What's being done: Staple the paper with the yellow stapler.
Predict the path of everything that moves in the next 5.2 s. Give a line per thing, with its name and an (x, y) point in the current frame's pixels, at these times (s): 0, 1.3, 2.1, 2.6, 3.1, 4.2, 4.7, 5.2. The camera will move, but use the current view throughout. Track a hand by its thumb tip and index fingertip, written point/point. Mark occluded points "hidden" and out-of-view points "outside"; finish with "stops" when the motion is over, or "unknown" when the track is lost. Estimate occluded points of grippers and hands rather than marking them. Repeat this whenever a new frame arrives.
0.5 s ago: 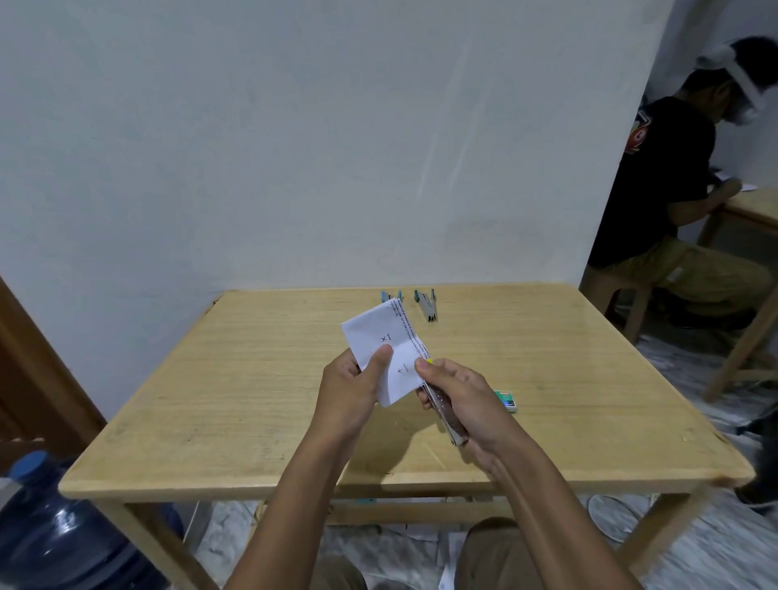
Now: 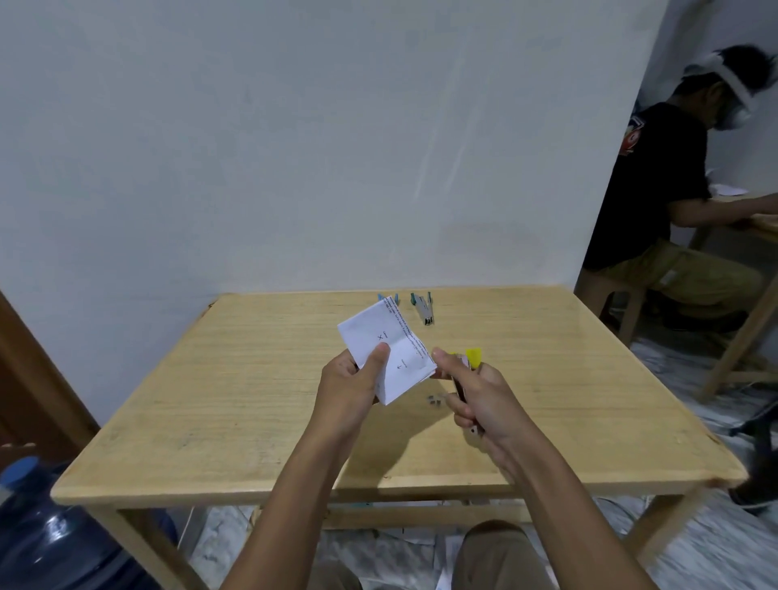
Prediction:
folded white paper: (387, 347) (477, 313) stops
yellow stapler: (469, 387) (528, 347) (417, 347) (356, 322) (356, 315) (359, 306) stops
green and blue staple box: (492, 401) (492, 401) (492, 401) (492, 401) (492, 401) (492, 401) (485, 403) (488, 417)
left hand: (384, 346)/(398, 346) (480, 314)/(460, 320) (363, 362)/(335, 358) (361, 366)/(334, 361) (361, 366)/(335, 357) (434, 390)/(424, 373) (454, 400)/(464, 400) (451, 400)/(451, 387)
right hand: (433, 349)/(429, 364) (515, 331)/(514, 336) (405, 349)/(422, 367) (355, 317)/(364, 322) (357, 327)/(361, 326) (487, 414)/(490, 382) (462, 400)/(484, 379) (469, 411)/(491, 386)

